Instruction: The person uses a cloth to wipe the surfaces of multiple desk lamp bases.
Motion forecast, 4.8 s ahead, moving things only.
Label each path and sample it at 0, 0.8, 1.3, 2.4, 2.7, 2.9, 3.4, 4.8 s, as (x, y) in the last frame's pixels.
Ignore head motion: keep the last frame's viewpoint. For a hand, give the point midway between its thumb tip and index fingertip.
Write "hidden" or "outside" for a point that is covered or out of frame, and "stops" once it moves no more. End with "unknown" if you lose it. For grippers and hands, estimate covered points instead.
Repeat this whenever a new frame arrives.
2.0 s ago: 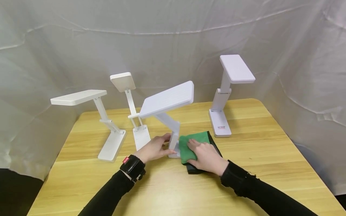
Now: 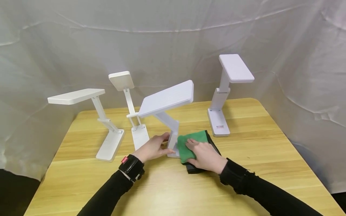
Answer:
green and gray cleaning cloth: (195, 148) (202, 151) (191, 147) (193, 150) (200, 149) (197, 148) (194, 150) (201, 152)
right hand: (187, 152) (196, 155) (184, 152) (188, 157) (194, 153) (190, 151) (191, 157) (199, 154)

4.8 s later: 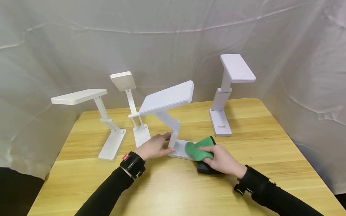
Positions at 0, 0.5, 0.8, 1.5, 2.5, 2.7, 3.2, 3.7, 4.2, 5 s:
green and gray cleaning cloth: (202, 152) (204, 153) (191, 151) (188, 146) (185, 144) (190, 147) (195, 153) (189, 155) (187, 159) (191, 145)
left hand: (176, 143) (171, 136) (171, 136) (172, 137) (171, 137) (171, 137) (171, 137) (171, 137) (171, 138) (175, 135)
right hand: (200, 154) (201, 142) (187, 139) (184, 144) (182, 141) (186, 144) (191, 156) (181, 159) (182, 167) (187, 152)

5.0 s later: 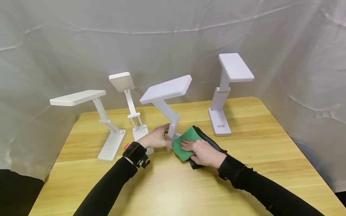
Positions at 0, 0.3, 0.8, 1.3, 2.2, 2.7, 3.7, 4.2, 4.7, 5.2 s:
green and gray cleaning cloth: (190, 145) (196, 143) (199, 145) (191, 147) (194, 146) (189, 148) (191, 149) (192, 149) (206, 145) (190, 148)
lavender folding desk lamp: (170, 115) (170, 121) stops
left hand: (175, 135) (174, 144) stops
right hand: (187, 152) (193, 150) (190, 149) (179, 151) (188, 149) (179, 152) (180, 152) (182, 150) (200, 148) (182, 154)

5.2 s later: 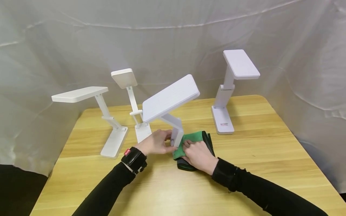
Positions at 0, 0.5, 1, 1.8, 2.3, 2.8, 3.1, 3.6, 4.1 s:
green and gray cleaning cloth: (192, 146) (202, 144) (193, 145) (195, 142) (204, 142) (199, 140) (201, 143) (201, 140) (200, 145)
right hand: (184, 152) (196, 150) (184, 150) (188, 146) (199, 147) (194, 145) (200, 149) (196, 144) (195, 150)

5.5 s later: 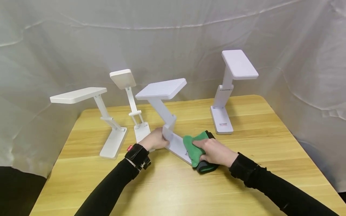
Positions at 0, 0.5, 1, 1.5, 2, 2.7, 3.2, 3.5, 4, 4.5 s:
green and gray cleaning cloth: (199, 151) (201, 150) (197, 152) (198, 152) (201, 152) (188, 148) (193, 154) (188, 149) (192, 153) (199, 162)
right hand: (196, 151) (198, 151) (194, 153) (196, 153) (198, 155) (181, 145) (188, 157) (181, 145) (188, 157) (197, 163)

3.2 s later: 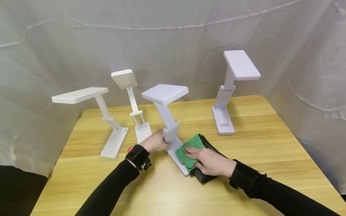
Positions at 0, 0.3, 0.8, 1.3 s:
green and gray cleaning cloth: (194, 155) (189, 149) (193, 154) (200, 163)
right hand: (189, 158) (182, 145) (189, 157) (198, 164)

